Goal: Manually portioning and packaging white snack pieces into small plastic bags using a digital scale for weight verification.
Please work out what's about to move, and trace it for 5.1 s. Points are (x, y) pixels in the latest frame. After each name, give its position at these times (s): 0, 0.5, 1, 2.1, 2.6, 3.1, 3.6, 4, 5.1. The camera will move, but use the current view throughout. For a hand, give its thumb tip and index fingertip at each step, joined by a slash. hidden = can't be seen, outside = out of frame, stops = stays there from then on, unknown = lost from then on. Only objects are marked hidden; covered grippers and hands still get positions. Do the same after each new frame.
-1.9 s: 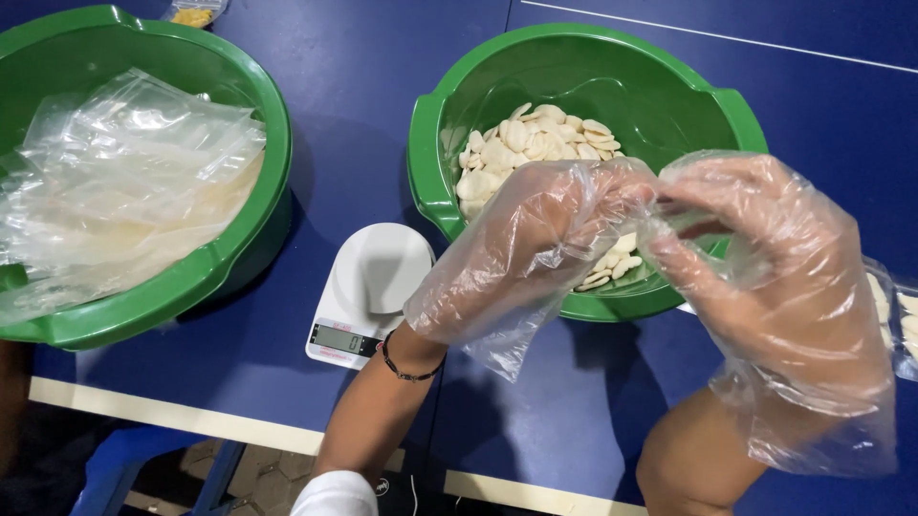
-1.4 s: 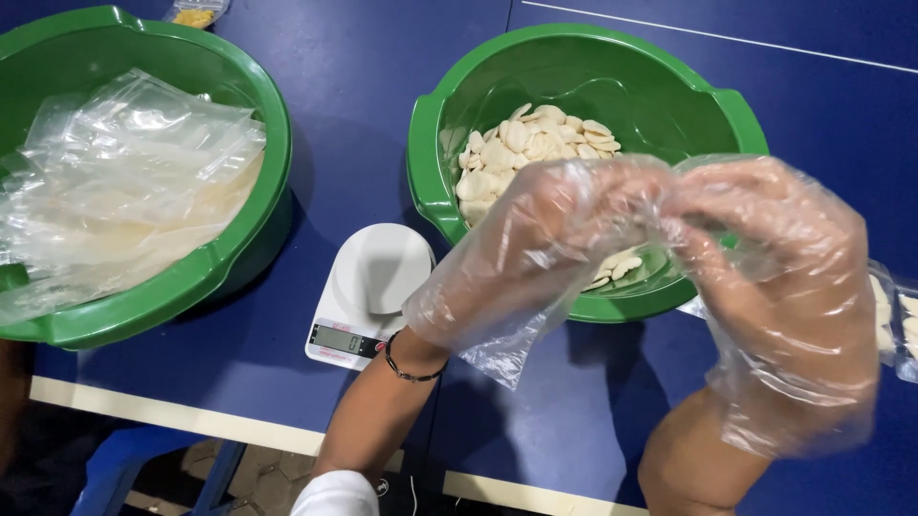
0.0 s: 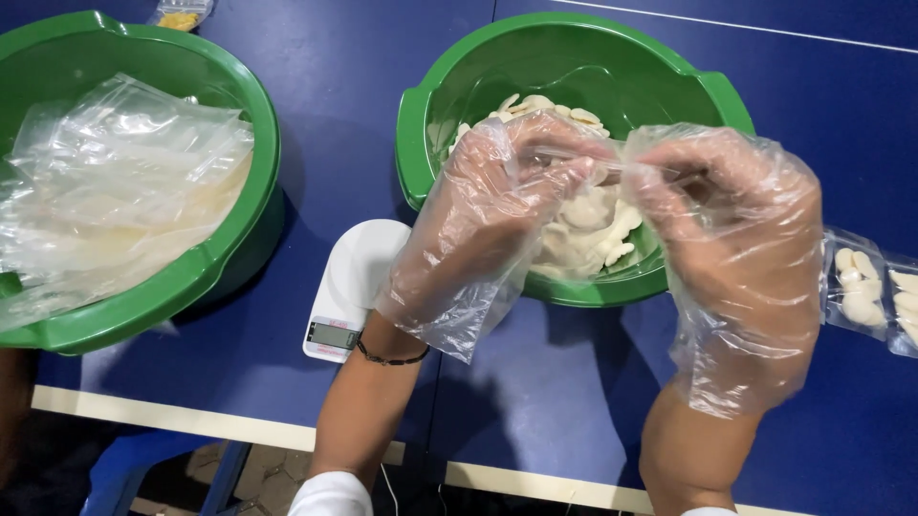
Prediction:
clear zip bag filled with white snack pieces: (591, 215) (592, 211) (593, 211) (587, 229) (584, 229) (582, 236) (583, 227) (578, 201) (576, 194)
left hand: (578, 189)/(607, 164) (590, 156)/(601, 152) (595, 156)/(610, 153) (607, 193)/(613, 175) (598, 183)/(598, 176) (610, 180)/(598, 181) (599, 162)/(599, 172) (579, 143)/(595, 153) (573, 129)/(588, 156)
right hand: (622, 166)/(637, 174) (630, 157)/(644, 165) (629, 150)/(646, 165) (609, 161)/(626, 181) (618, 174)/(634, 179) (609, 162)/(619, 176) (597, 156)/(614, 170) (621, 144)/(628, 166) (617, 141)/(630, 157)

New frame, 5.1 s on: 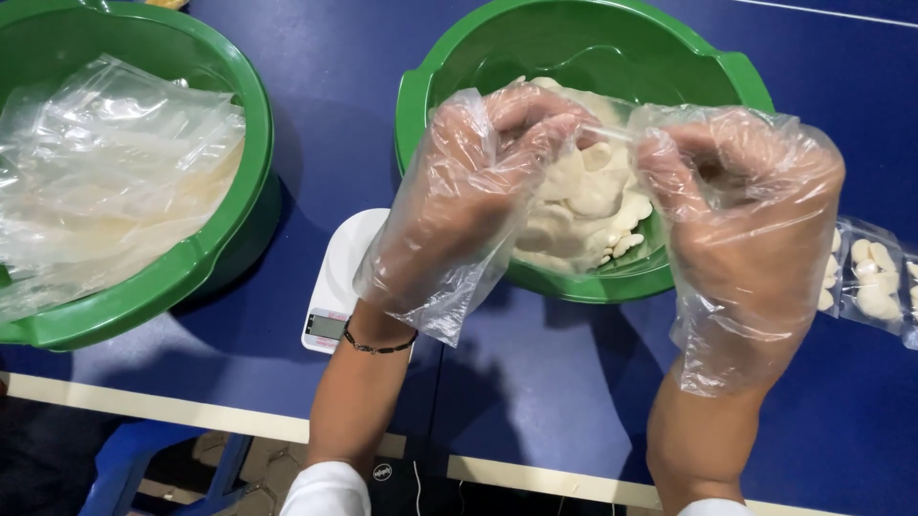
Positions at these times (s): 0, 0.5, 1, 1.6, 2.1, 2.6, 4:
clear zip bag filled with white snack pieces: (585, 189) (587, 156) (616, 132) (621, 120) (610, 126) (617, 122) (614, 116)
left hand: (584, 120)/(600, 149) (611, 162)/(605, 110) (609, 190)/(620, 115) (600, 150)/(626, 118) (609, 155)/(613, 127) (609, 155)/(626, 113) (611, 146)/(600, 137)
right hand: (631, 132)/(644, 149) (644, 119)/(643, 131) (677, 110)/(663, 142) (609, 150)/(630, 110) (592, 154)/(606, 103) (597, 152)/(611, 105) (590, 143)/(593, 132)

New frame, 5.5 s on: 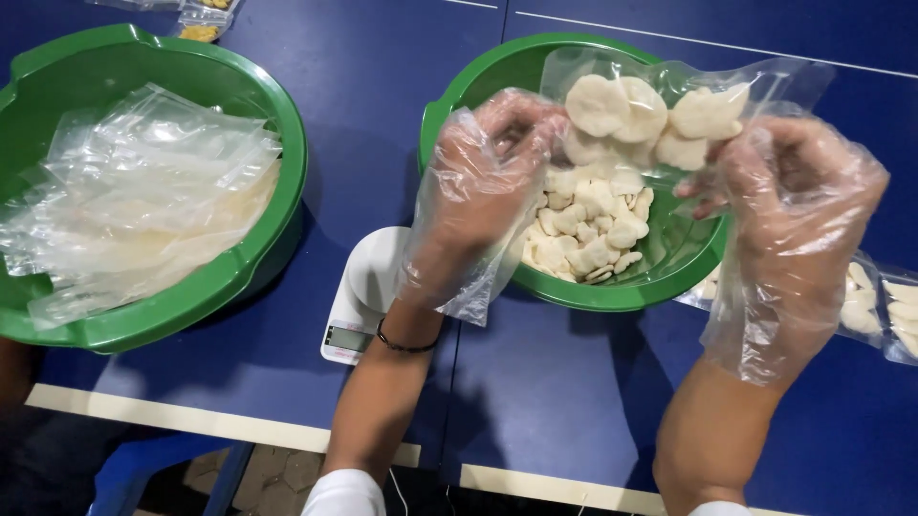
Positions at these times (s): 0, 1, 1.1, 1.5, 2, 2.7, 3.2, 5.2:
clear zip bag filled with white snack pieces: (667, 112) (605, 187) (558, 197) (688, 337) outside (718, 379) (677, 356) (711, 378)
left hand: (561, 130)/(573, 137) (543, 152)/(563, 138) (510, 134)/(526, 131) (514, 139)/(522, 130) (512, 147)/(519, 141) (556, 165)/(559, 163) (560, 167)/(564, 165) (581, 164)/(583, 157)
right hand: (732, 128)/(727, 145) (590, 250)/(655, 196) (542, 251)/(605, 213) (629, 377)/(707, 314) outside/(806, 455) (678, 388)/(731, 389) (633, 378)/(691, 353) unknown

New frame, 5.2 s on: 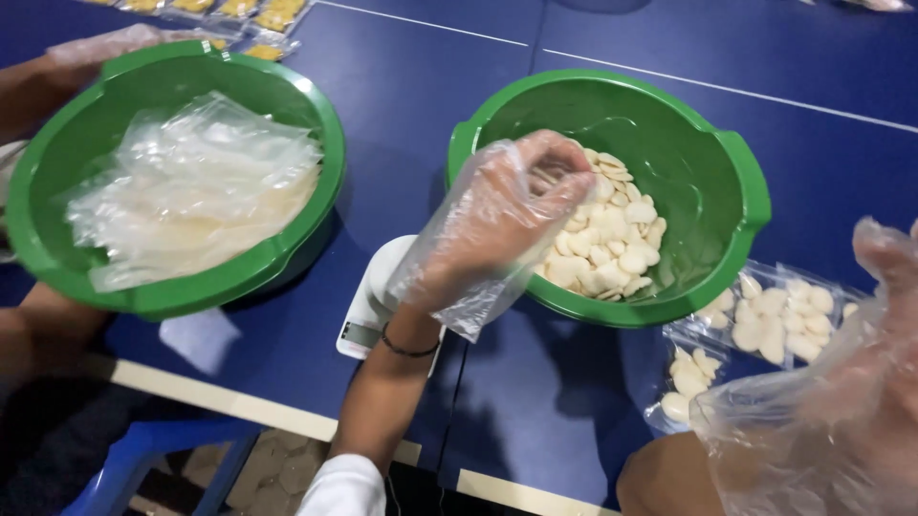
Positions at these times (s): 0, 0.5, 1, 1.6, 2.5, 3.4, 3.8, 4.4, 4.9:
empty clear zip bag: hidden hidden hidden (226, 192) (203, 155) (235, 95) (638, 140) (703, 156) (665, 130)
left hand: (592, 182)/(595, 177) (504, 146)/(506, 149) (276, 196)/(214, 165) (222, 212)/(217, 223) (150, 126)/(153, 140) (161, 76)/(159, 86) (543, 218)/(527, 223) (720, 244)/(755, 203) (705, 200)/(731, 165)

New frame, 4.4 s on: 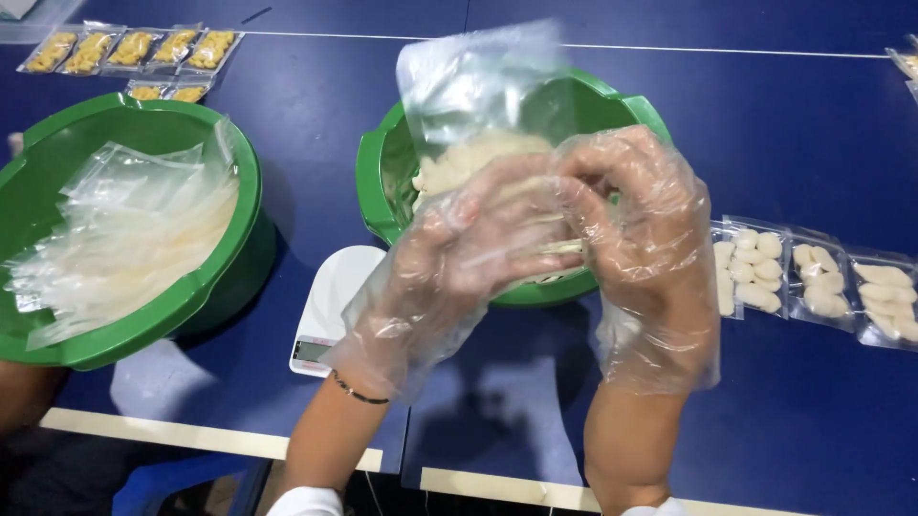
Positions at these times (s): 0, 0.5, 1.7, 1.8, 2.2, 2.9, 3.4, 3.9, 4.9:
empty clear zip bag: (488, 129) (457, 110) (340, 143) (330, 142) (324, 146) (326, 154) (328, 156) (335, 147) (487, 163)
left hand: (471, 213)/(554, 164) (469, 173)/(530, 132) (368, 167)/(410, 99) (350, 206)/(397, 106) (338, 176)/(392, 87) (377, 155)/(385, 88) (352, 145)/(384, 89) (352, 128)/(379, 75) (404, 134)/(397, 185)
right hand: (566, 172)/(566, 177) (512, 165)/(535, 141) (396, 225)/(370, 181) (393, 230)/(366, 182) (392, 235)/(366, 177) (373, 266)/(346, 189) (387, 277)/(366, 185) (397, 286)/(384, 173) (521, 278)/(501, 168)

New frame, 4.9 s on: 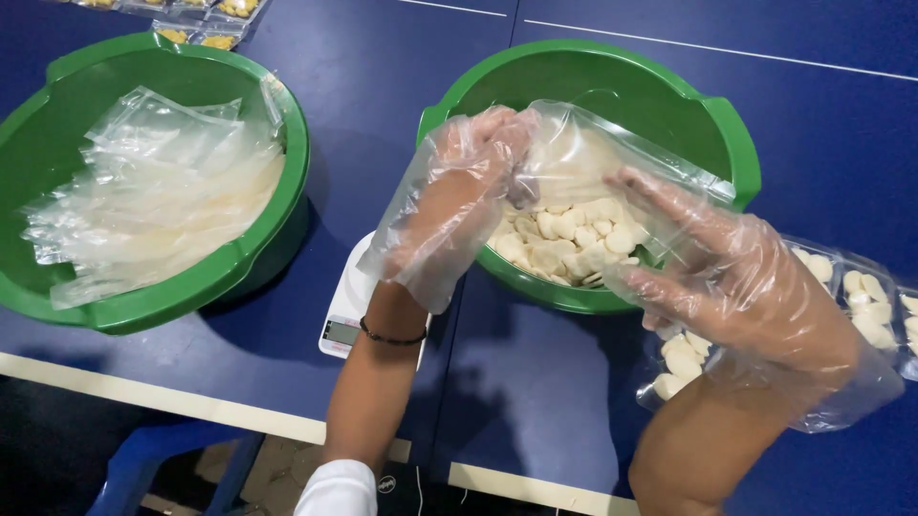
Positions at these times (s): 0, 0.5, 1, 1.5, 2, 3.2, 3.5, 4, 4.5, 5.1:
empty clear zip bag: (617, 161) (675, 94) (565, 142) (535, 136) (545, 113) (605, 207) (504, 181) (529, 150) (614, 205) (619, 201)
left hand: (531, 117)/(509, 174) (510, 108)/(511, 94) (528, 147)/(531, 66) (543, 160)/(544, 56) (542, 148)/(540, 61) (531, 201)/(592, 199) (515, 126)/(525, 87) (560, 150)/(556, 98) (584, 195)/(630, 155) (585, 165)/(624, 156)
right hand: (627, 291)/(620, 167) (681, 236)/(742, 84) (594, 288)/(574, 190) (566, 292)/(573, 140) (569, 279)/(606, 118) (568, 318)/(555, 224) (653, 283)/(735, 164) (623, 286)/(646, 186) (546, 289)/(536, 258) (566, 255)/(584, 292)

